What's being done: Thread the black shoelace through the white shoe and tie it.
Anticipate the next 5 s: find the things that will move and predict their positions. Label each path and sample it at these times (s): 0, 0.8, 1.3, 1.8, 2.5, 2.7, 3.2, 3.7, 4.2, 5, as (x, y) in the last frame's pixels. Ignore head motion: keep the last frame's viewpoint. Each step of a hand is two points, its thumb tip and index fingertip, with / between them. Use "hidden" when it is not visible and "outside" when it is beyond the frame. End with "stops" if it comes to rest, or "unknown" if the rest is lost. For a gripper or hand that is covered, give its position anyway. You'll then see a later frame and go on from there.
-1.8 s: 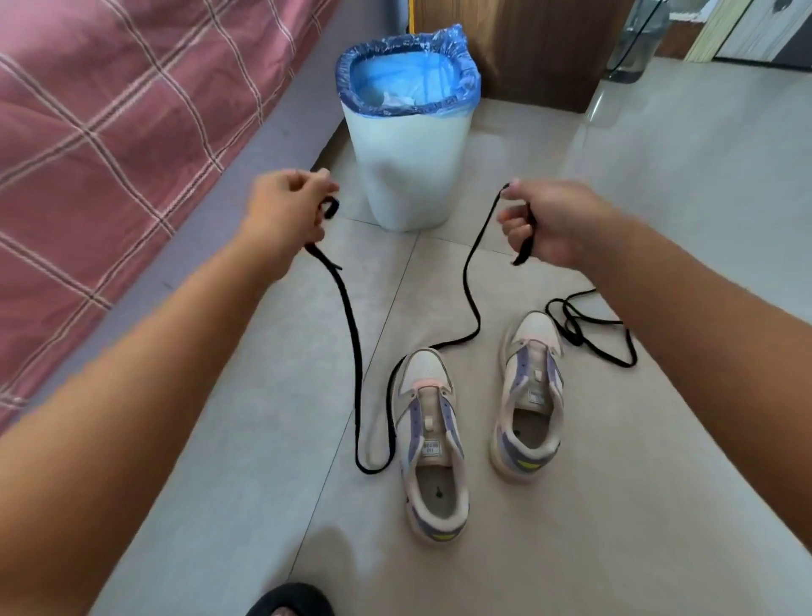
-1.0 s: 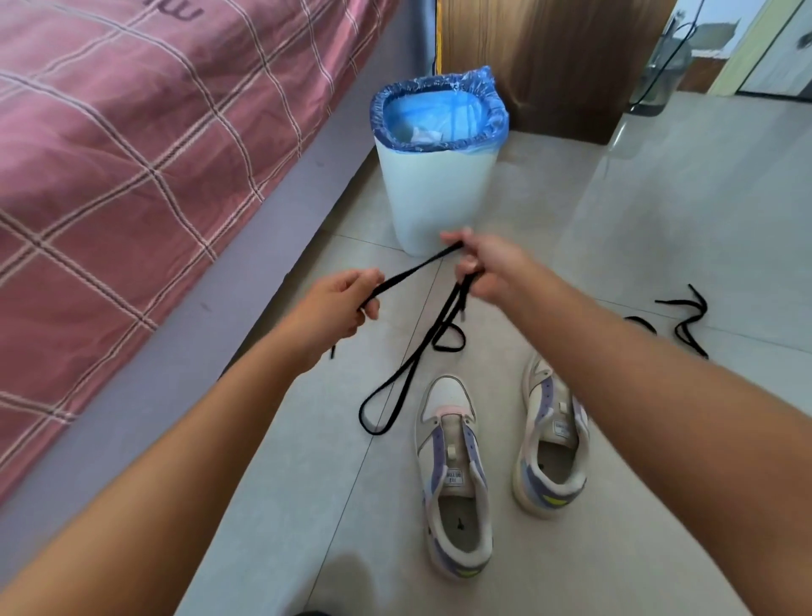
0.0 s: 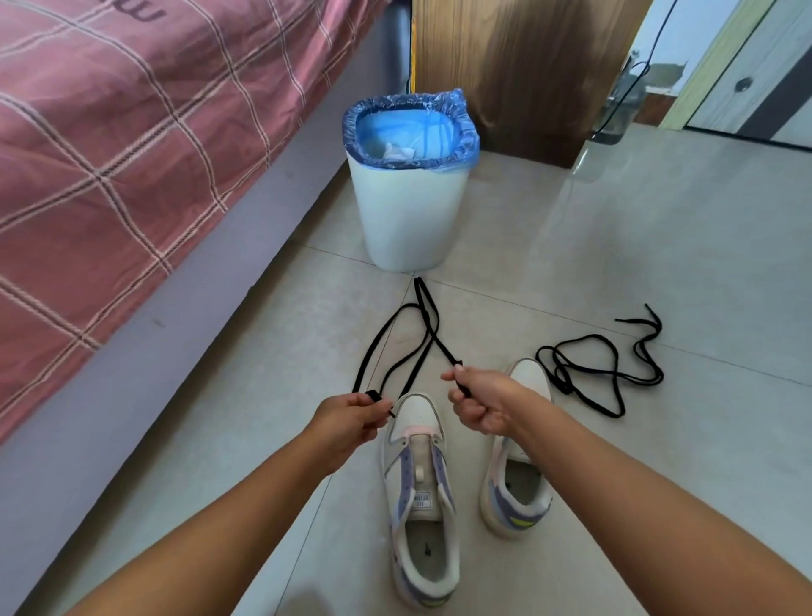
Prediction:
black shoelace: (421, 324) (418, 346) (417, 346) (416, 347) (418, 348) (418, 348) (414, 352) stops
left hand: (386, 405)/(383, 408) (388, 434)/(381, 435) (396, 431)/(388, 434) (397, 433)/(392, 437) (396, 440)/(387, 452) (396, 451)/(389, 455) (423, 491)/(393, 443) (388, 479)/(397, 441) (396, 463)/(405, 451) (397, 469)/(408, 446)
right hand: (455, 374)/(447, 384) (450, 440)/(452, 428) (437, 435)/(445, 430) (433, 439)/(441, 430) (437, 438)/(451, 432) (437, 437)/(450, 432) (425, 453)/(427, 430) (440, 452)/(438, 434) (441, 458)/(426, 437) (431, 488)/(420, 472)

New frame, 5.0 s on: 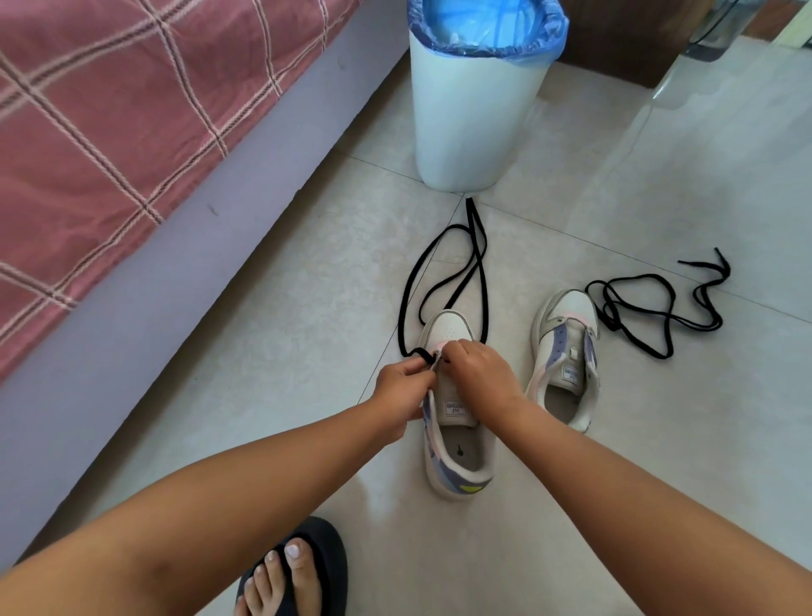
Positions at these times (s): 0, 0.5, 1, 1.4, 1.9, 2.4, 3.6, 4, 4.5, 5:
white sneaker with purple trim: (454, 406) (451, 406) (445, 391) (437, 383) (445, 390) (445, 390) (445, 405) (450, 413) stops
black shoelace: (461, 269) (459, 268) (460, 269) (462, 282) (467, 274) (464, 276) (471, 313) (455, 379) (452, 400) (445, 366)
left hand: (437, 378)/(449, 358) (442, 386)/(419, 346) (416, 398)/(415, 386) (413, 405)/(406, 399) (442, 336)/(445, 328) (446, 329)/(459, 334) (454, 371)/(457, 347) (456, 398)/(470, 401) (528, 515)/(539, 504) (460, 298)/(453, 305)
right hand: (466, 400)/(458, 382) (458, 405)/(453, 390) (454, 359)/(443, 348) (441, 413)/(438, 417) (454, 334)/(451, 340) (450, 324)/(451, 316) (469, 422)/(432, 536) (502, 416)/(494, 395) (434, 378)/(415, 421) (425, 395)/(419, 405)

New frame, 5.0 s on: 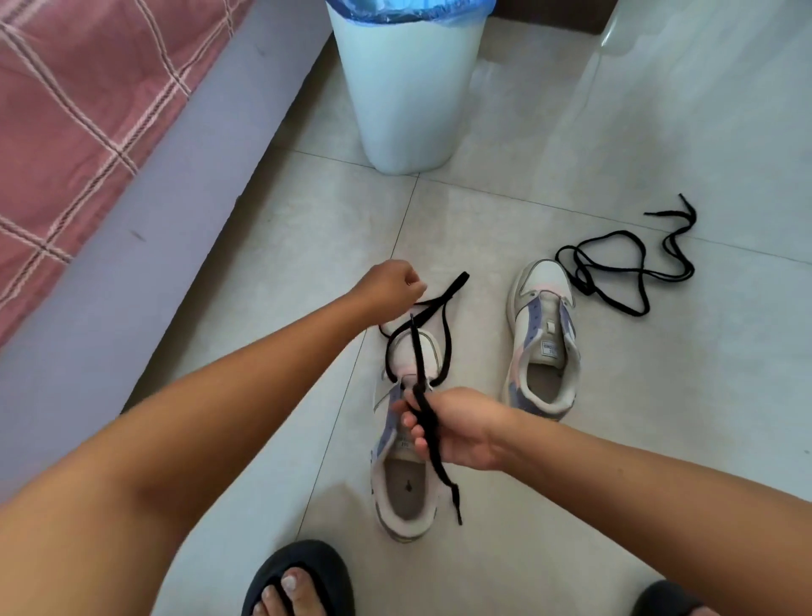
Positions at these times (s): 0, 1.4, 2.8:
white sneaker with purple trim: (406, 438) (406, 438) (392, 390)
black shoelace: (420, 362) (426, 298) (406, 373)
left hand: (427, 288)/(421, 296) (395, 241)/(417, 203) (410, 448)/(383, 398)
right hand: (403, 397)/(396, 410) (488, 425)/(459, 412) (390, 378)/(382, 402)

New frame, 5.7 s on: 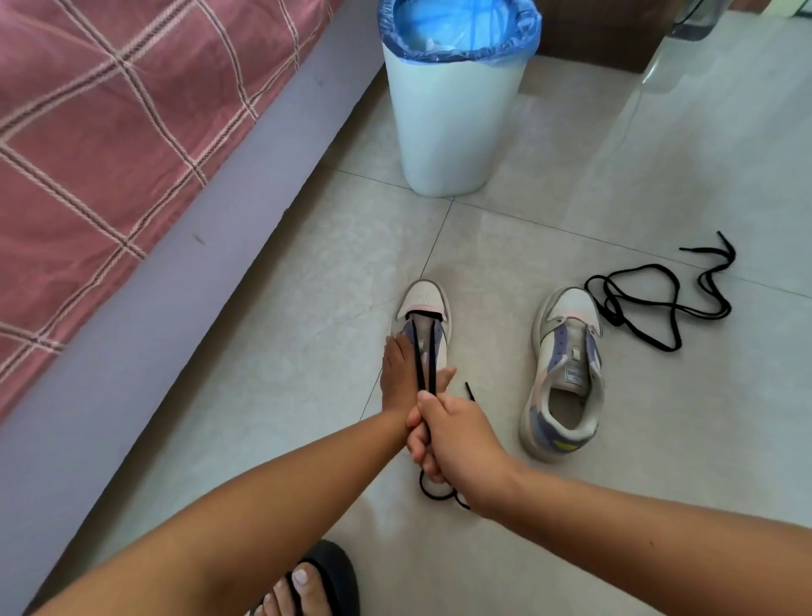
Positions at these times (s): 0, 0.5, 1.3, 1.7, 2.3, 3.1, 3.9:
white sneaker with purple trim: (422, 359) (421, 367) (430, 374) stops
black shoelace: (428, 375) (455, 419) (466, 417) (469, 423) (466, 413) (473, 419) (461, 406)
left hand: (427, 354)/(389, 341) (407, 307)/(398, 318) (408, 316)/(407, 327) (406, 324)/(413, 336) (404, 317)/(408, 317) (419, 351)/(422, 332) (450, 392)/(406, 343)
right hand: (422, 390)/(409, 422) (435, 312)/(434, 311) (431, 326)/(431, 323) (430, 321)/(420, 328) (420, 319)/(421, 324) (424, 324)/(429, 331) (444, 387)/(442, 413)

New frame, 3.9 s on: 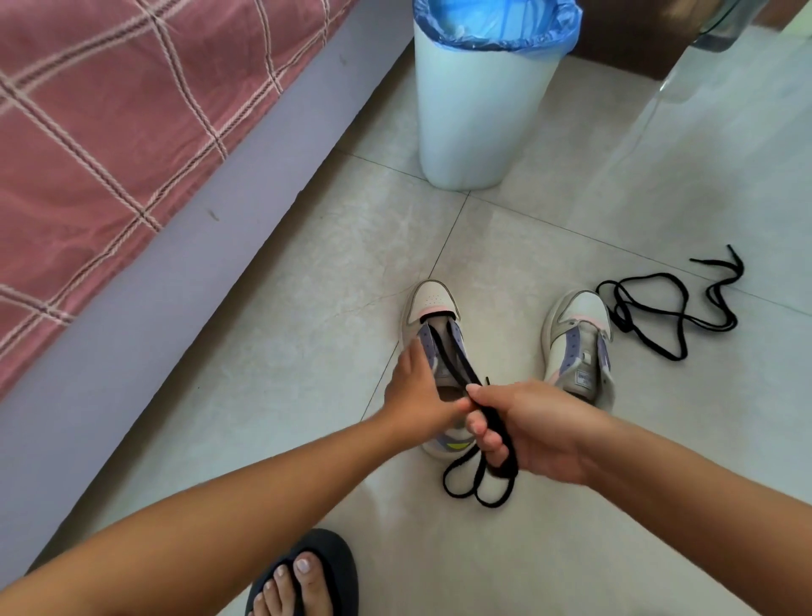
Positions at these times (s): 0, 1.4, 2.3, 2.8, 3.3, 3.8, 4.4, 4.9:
black shoelace: (480, 404) (491, 424) (459, 326) (456, 327) (441, 306) (473, 313) (436, 326) (451, 318)
left hand: (461, 388)/(418, 337) (497, 391)/(493, 432) (305, 326)/(295, 346) (328, 313)/(328, 338) (336, 327)/(337, 354) (220, 428)/(217, 452) (390, 332)/(394, 332) (425, 321)/(424, 317)
right hand: (463, 384)/(461, 410) (470, 462)/(475, 453) (787, 329)/outside (477, 327)/(473, 300) (479, 252)/(466, 262) (522, 232)/(517, 231) (470, 311)/(468, 316) (453, 333)/(448, 334)

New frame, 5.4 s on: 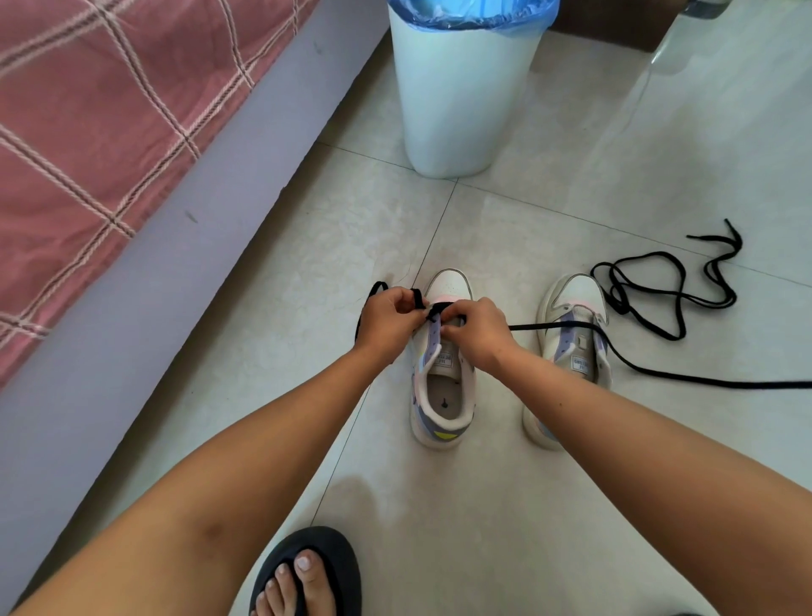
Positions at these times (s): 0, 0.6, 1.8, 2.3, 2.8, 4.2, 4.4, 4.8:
left hand: (428, 314)/(429, 307) (445, 363)/(440, 319) (418, 330)/(403, 312) (366, 258)/(370, 264) (441, 370)/(418, 358) (438, 324)/(410, 311) (426, 354)/(405, 348) (408, 358)/(400, 356)
right hand: (441, 322)/(437, 319) (444, 315)/(439, 310) (464, 340)/(463, 333) (450, 329)/(455, 323) (448, 336)/(459, 330) (443, 331)/(447, 315) (449, 332)/(449, 318) (464, 369)/(440, 353)

